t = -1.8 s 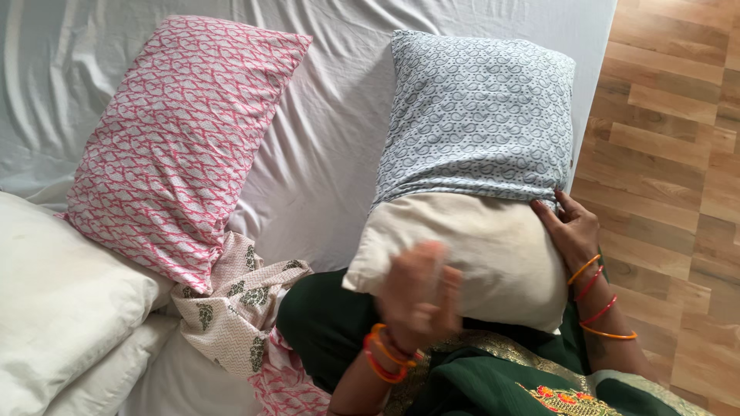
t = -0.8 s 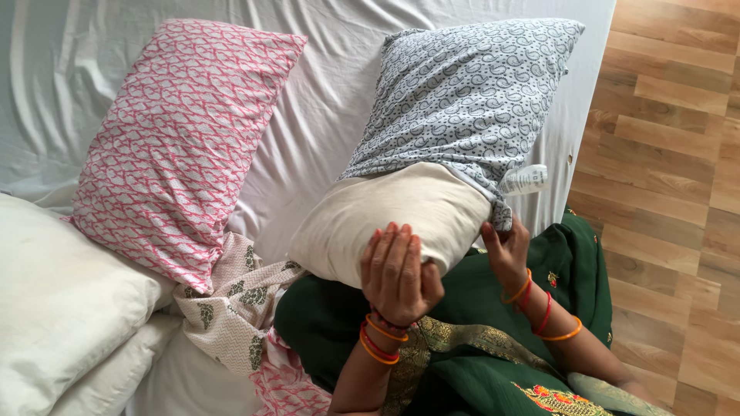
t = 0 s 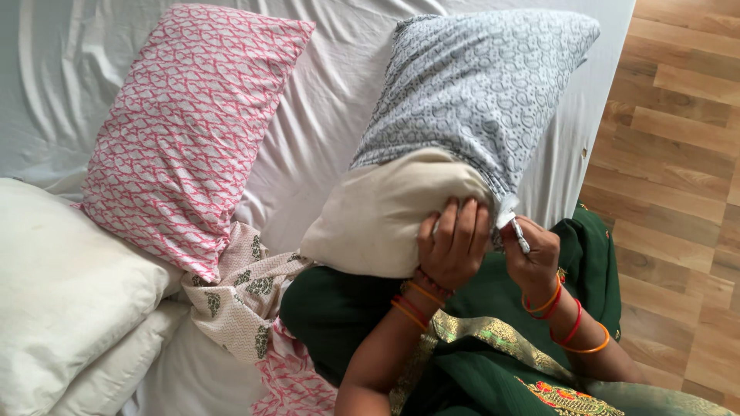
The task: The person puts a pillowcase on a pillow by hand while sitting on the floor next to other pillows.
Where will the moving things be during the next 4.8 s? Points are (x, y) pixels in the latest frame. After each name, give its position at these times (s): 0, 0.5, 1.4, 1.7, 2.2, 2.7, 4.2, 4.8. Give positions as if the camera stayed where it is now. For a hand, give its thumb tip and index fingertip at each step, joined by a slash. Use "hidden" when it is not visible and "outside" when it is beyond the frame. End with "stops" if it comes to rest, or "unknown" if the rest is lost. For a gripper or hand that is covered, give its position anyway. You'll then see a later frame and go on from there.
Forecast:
blue and white patterned pillowcase: (481, 92) (484, 107) (485, 111) (481, 113) (483, 110) (497, 122) (492, 125) (471, 93)
cream pillow: (393, 213) (427, 230) (424, 243) (443, 252) (451, 243) (463, 268) (493, 281) (472, 223)
left hand: (481, 222)/(481, 202) (551, 276)/(556, 239) (524, 255)/(519, 220) (426, 199)/(417, 185) (388, 191)/(374, 201) (405, 212)/(387, 194) (435, 228)/(444, 231) (455, 260)/(443, 207)
right hand: (506, 227)/(506, 234) (548, 229)/(555, 219) (524, 223)/(532, 231) (524, 230)/(537, 225) (515, 209)/(525, 194) (393, 193)/(395, 187) (583, 224)/(576, 215) (558, 200)/(548, 194)

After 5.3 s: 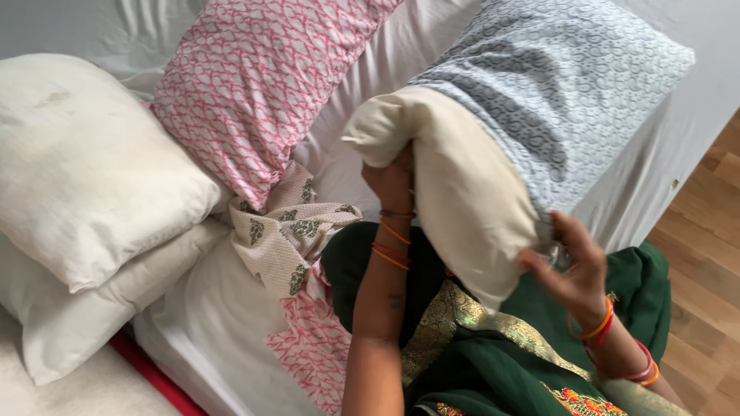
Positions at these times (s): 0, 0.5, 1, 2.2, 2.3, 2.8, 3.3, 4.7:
blue and white patterned pillowcase: (553, 92) (558, 82) (553, 74) (542, 102) (543, 101) (557, 97) (576, 92) (575, 75)
cream pillow: (462, 185) (455, 167) (452, 161) (457, 217) (493, 232) (484, 219) (527, 226) (535, 155)
left hand: (407, 136)/(391, 133) (429, 169)/(349, 146) (524, 200)/(526, 186) (537, 299)/(549, 280) (470, 221)/(476, 212) (458, 218)/(460, 186) (523, 193)/(511, 169) (475, 205)/(478, 190)
right hand: (524, 258)/(551, 213) (544, 220)/(568, 193) (570, 212)/(578, 173) (533, 142)/(530, 142) (535, 171)/(533, 166) (497, 180)/(500, 153) (533, 165)/(541, 166) (567, 167)/(586, 125)

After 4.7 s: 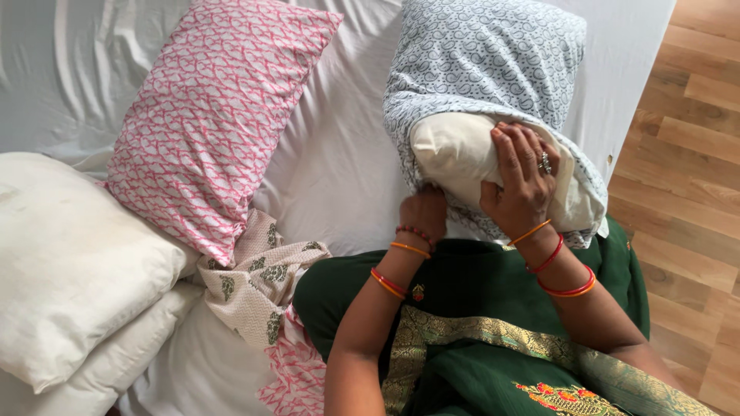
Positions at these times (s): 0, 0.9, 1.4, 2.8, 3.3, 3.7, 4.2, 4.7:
blue and white patterned pillowcase: (490, 81) (484, 84) (482, 92) (489, 108) (463, 123) (469, 120) (479, 120) (469, 127)
cream pillow: (474, 159) (475, 162) (468, 174) (478, 214) (432, 249) (400, 240) (406, 244) (409, 256)
left hand: (437, 214)/(437, 199) (418, 215)/(426, 181) (424, 224)/(422, 218) (404, 208)/(409, 197) (417, 218)/(411, 217) (366, 209)/(352, 204) (378, 180)/(350, 174) (352, 252)/(353, 237)
right hand: (497, 168)/(500, 128) (491, 180)/(490, 143) (489, 190)/(488, 156) (430, 251)/(425, 244) (451, 282)/(436, 272) (424, 236)/(418, 204) (429, 209)/(429, 207) (443, 237)/(436, 230)

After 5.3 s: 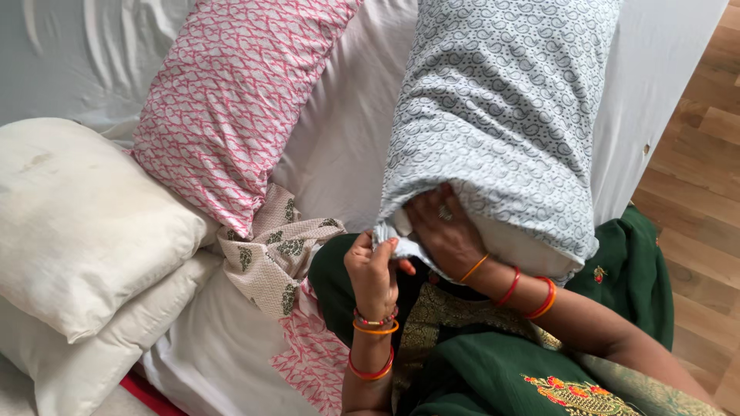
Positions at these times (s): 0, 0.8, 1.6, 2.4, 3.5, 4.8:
blue and white patterned pillowcase: (504, 116) (480, 125) (489, 124) (492, 130) (490, 135) (482, 133)
cream pillow: (506, 243) (467, 242) (478, 246) (482, 256) hidden hidden
left hand: (392, 239)/(391, 236) (351, 222)/(343, 213) (432, 264)/(430, 264) (421, 249)/(393, 220) (376, 236)/(384, 219) (379, 211)/(381, 206)
right hand: (421, 229)/(409, 202) (519, 289)/(542, 287) (545, 268)/(556, 254) (567, 271)/(577, 271) (537, 279)/(559, 277) (560, 260)/(557, 254)

